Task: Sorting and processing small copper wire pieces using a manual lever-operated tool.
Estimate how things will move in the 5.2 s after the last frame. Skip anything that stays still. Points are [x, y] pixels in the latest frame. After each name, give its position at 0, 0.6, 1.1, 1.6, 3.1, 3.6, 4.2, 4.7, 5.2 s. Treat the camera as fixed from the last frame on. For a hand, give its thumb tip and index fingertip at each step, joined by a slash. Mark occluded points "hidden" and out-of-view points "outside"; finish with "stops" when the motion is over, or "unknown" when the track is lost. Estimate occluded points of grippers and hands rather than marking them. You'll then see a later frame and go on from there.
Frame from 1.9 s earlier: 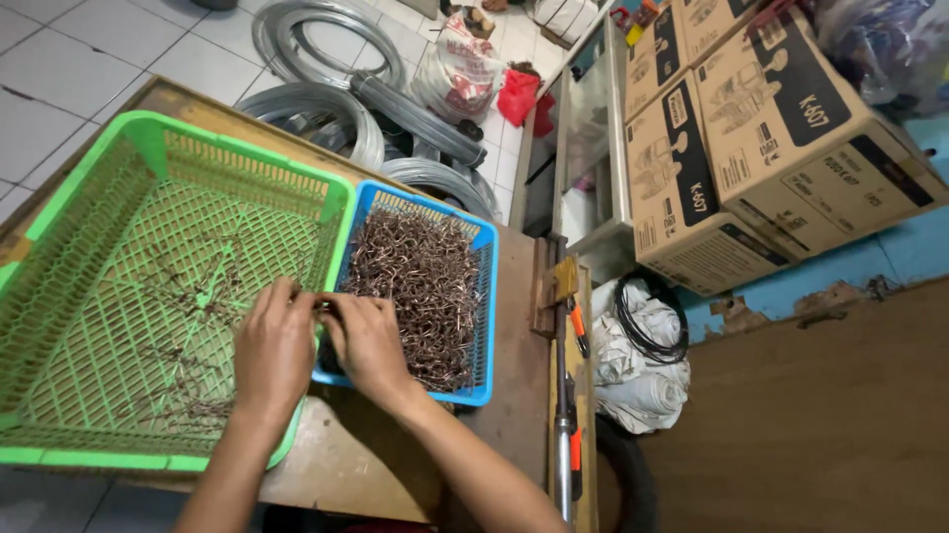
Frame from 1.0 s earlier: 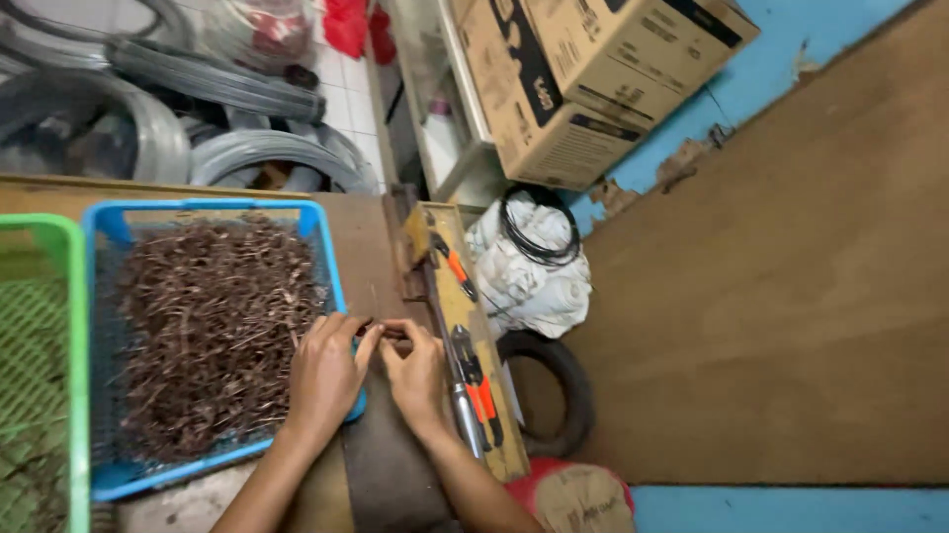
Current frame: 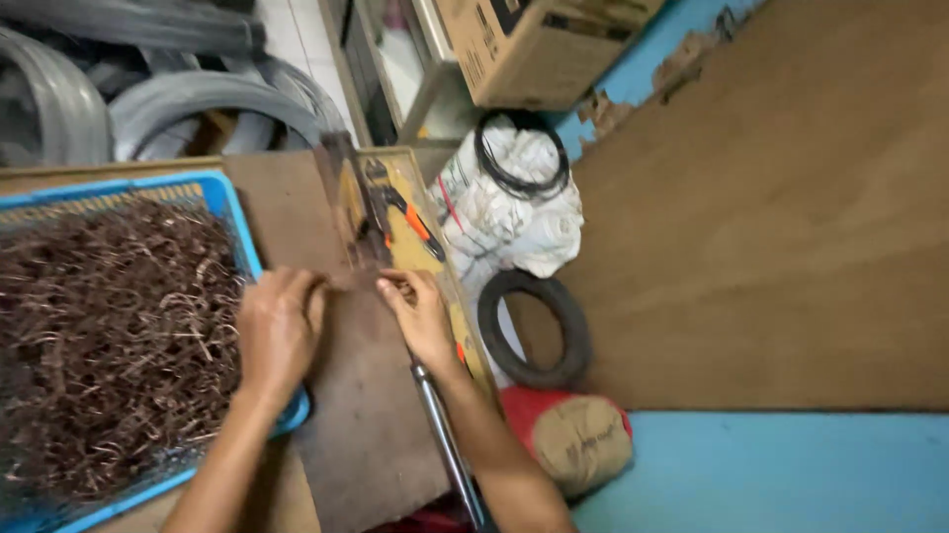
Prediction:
long metal press lever: [417, 364] [423, 320] [426, 312] [403, 326] [400, 323] [401, 319] [406, 345] stops
small bunch of copper wire pieces: [344, 283] [341, 241] [346, 233] [346, 229] hidden hidden [341, 290] hidden hidden
left hand: [321, 292]/[319, 287] [321, 258]/[314, 252] [337, 239]/[335, 235] [334, 232]/[330, 227] [333, 223]/[333, 215] [338, 221]/[341, 215] [323, 293]/[319, 283] [73, 347]/[59, 344] outside
right hand: [378, 286]/[383, 276] [401, 301]/[388, 292] [403, 306]/[388, 290] [381, 336]/[385, 323] [393, 337]/[407, 331] [395, 335]/[408, 329] [387, 359]/[407, 345] [376, 353]/[400, 339] [305, 373]/[314, 318]

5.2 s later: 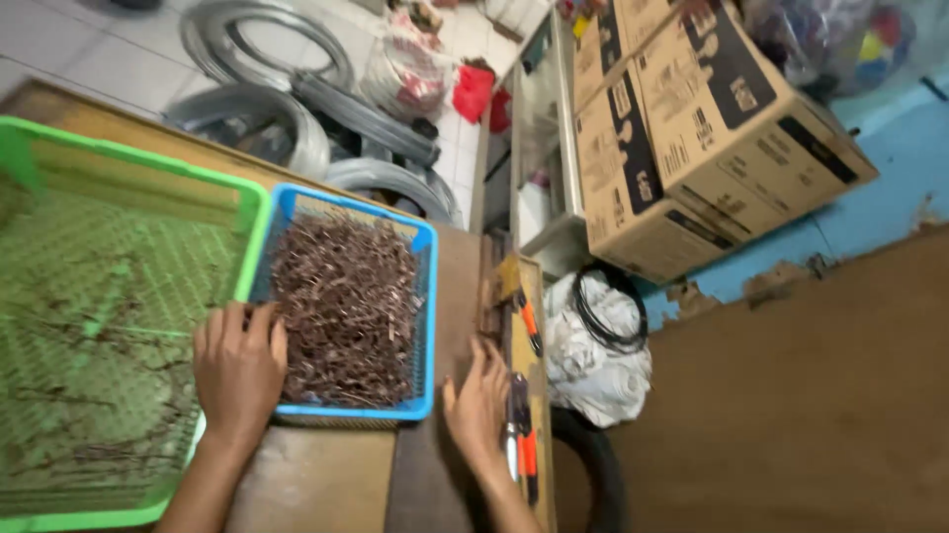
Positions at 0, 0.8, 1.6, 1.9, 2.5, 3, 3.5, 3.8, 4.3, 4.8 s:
long metal press lever: [506, 392] [506, 392] [506, 392] [506, 392] [506, 392] [538, 389] [571, 363] [562, 361] [534, 379] [527, 382]
small bunch of copper wire pieces: hidden hidden [443, 340] [486, 352] [495, 317] [487, 311] [495, 298] [494, 299] [486, 293] [491, 290]
left hand: [275, 326]/[266, 307] [184, 392]/[194, 374] [415, 351]/[428, 328] [460, 366]/[467, 350] [474, 323]/[481, 317] [468, 312]/[474, 308] [475, 302]/[485, 299] [480, 299]/[485, 296] [480, 290]/[487, 284] [486, 288]/[491, 281]
right hand: [449, 381]/[476, 342] [270, 398]/[277, 357] [435, 356]/[435, 348] [475, 360]/[477, 353] [495, 383]/[532, 355] [524, 390]/[516, 378] [555, 352]/[542, 334] [547, 358]/[535, 340] [516, 384]/[516, 363] [510, 387]/[509, 375]

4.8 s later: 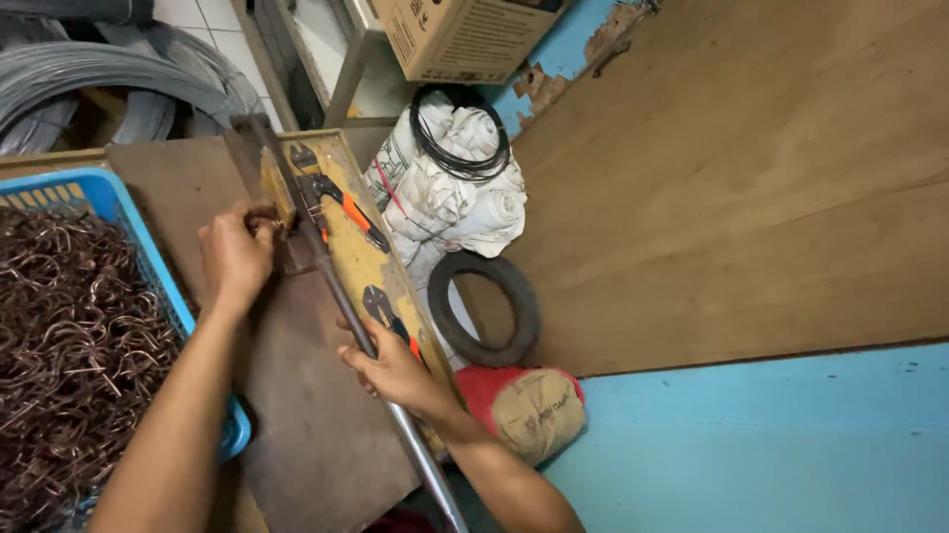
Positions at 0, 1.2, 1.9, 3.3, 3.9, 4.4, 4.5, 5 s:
long metal press lever: [363, 338] [357, 335] [357, 328] [359, 355] [364, 363] stops
small bunch of copper wire pieces: [276, 225] hidden hidden [183, 310] [143, 357] hidden hidden hidden
left hand: [266, 227]/[269, 213] [268, 234]/[266, 215] [272, 239]/[270, 226] [169, 336]/[157, 333] [71, 424]/[56, 415] outside outside outside
right hand: [345, 354]/[341, 333] [349, 352]/[367, 351] [362, 359]/[374, 356] [343, 371]/[366, 353] [137, 352]/[138, 339] [76, 279]/[94, 265] [57, 293]/[71, 264] outside

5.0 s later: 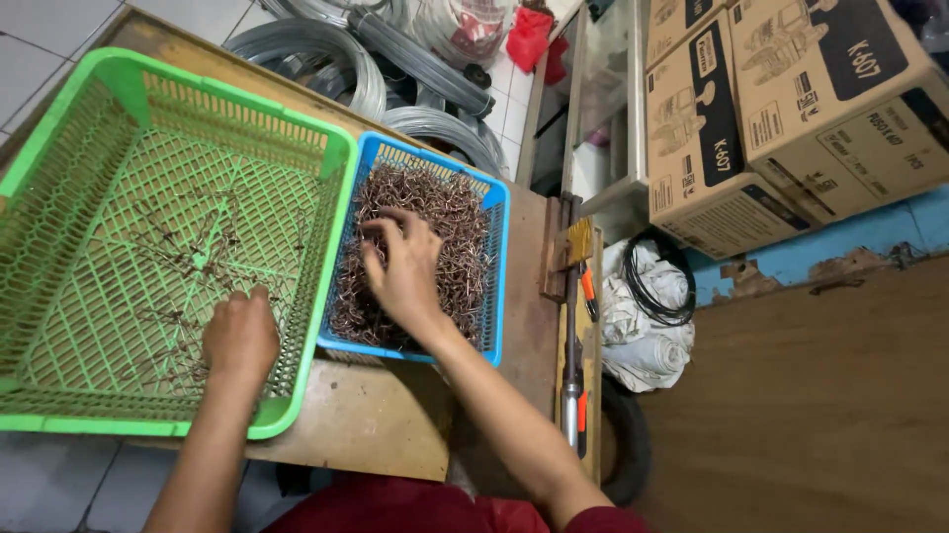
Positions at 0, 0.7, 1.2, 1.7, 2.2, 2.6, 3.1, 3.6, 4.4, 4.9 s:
long metal press lever: [571, 360] [571, 360] [571, 360] [571, 360] [566, 363] [600, 361] [618, 350] [611, 354] [599, 355] [569, 351]
small bunch of copper wire pieces: hidden [305, 262] [437, 270] [532, 294] [542, 285] [551, 281] [558, 264] [552, 265] [546, 259] [548, 257]
left hand: [259, 319]/[258, 304] [309, 276]/[304, 244] [424, 274]/[415, 247] [511, 293]/[511, 291] [536, 284]/[531, 279] [539, 280]/[539, 276] [545, 264]/[545, 260] [541, 266]/[540, 262] [540, 259]/[537, 255] [542, 258]/[541, 253]
right hand: [364, 243]/[363, 226] [346, 278]/[342, 253] [453, 277]/[449, 265] [552, 303]/[549, 298] [546, 355]/[558, 344] [581, 353]/[583, 337] [596, 348]/[593, 321] [588, 350]/[587, 324] [578, 358]/[581, 332] [558, 353]/[553, 354]

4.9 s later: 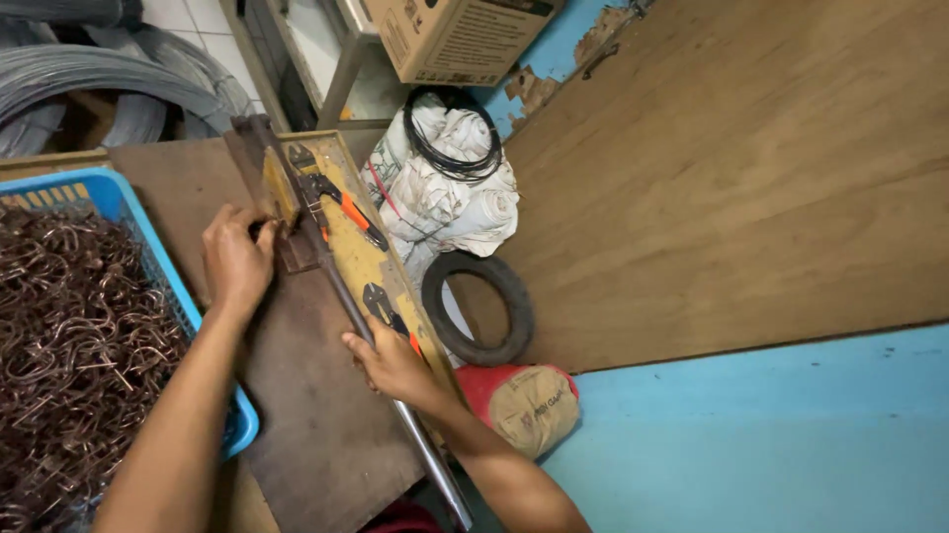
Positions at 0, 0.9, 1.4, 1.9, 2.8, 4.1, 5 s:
long metal press lever: [363, 329] [361, 313] [361, 307] [373, 323] [357, 339] [335, 379] [335, 379]
left hand: [275, 228]/[269, 224] [276, 218]/[272, 214] [269, 207]/[264, 203] [270, 222]/[266, 211] [233, 295]/[224, 298] outside outside
right hand: [350, 340]/[350, 339] [350, 328]/[365, 324] [348, 322]/[361, 331] [353, 336]/[365, 339] [348, 353]/[361, 366] outside/[27, 520] outside

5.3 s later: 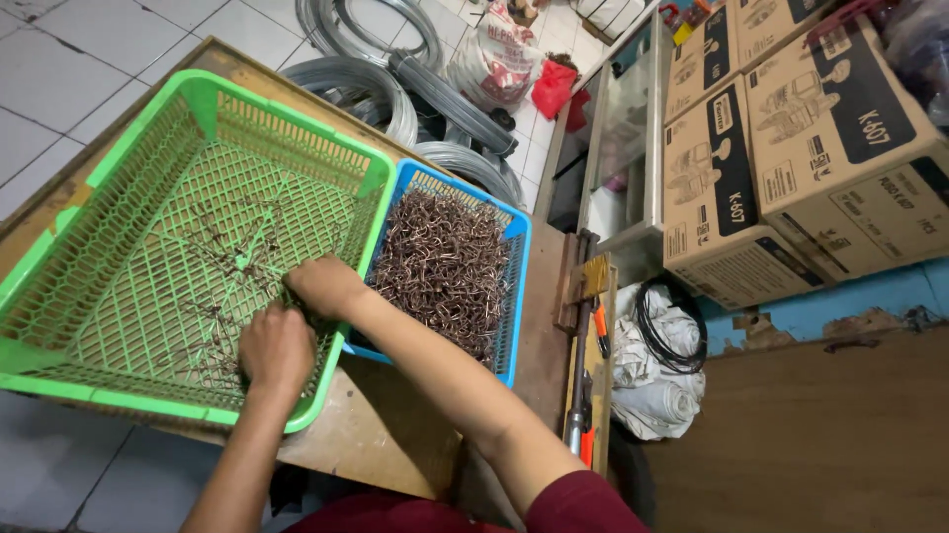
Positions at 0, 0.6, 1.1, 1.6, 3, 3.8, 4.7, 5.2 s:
long metal press lever: [578, 388] [578, 388] [578, 388] [574, 401] [618, 392] [581, 401] [566, 390] [575, 388]
small bunch of copper wire pieces: hidden [381, 262] [513, 300] [566, 309] [566, 299] [564, 294] [562, 293] hidden
left hand: [301, 330]/[291, 328] [376, 274]/[369, 270] [503, 313]/[504, 305] [557, 315]/[558, 309] [555, 300]/[554, 298] [556, 294]/[558, 292] [558, 291]/[557, 286] [574, 289]/[576, 283]
right hand: [304, 295]/[301, 290] [395, 282]/[385, 256] [523, 315]/[520, 299] [573, 401]/[583, 392] [606, 388]/[600, 391] [571, 399]/[567, 404] [560, 390]/[556, 410] [570, 399]/[569, 410]

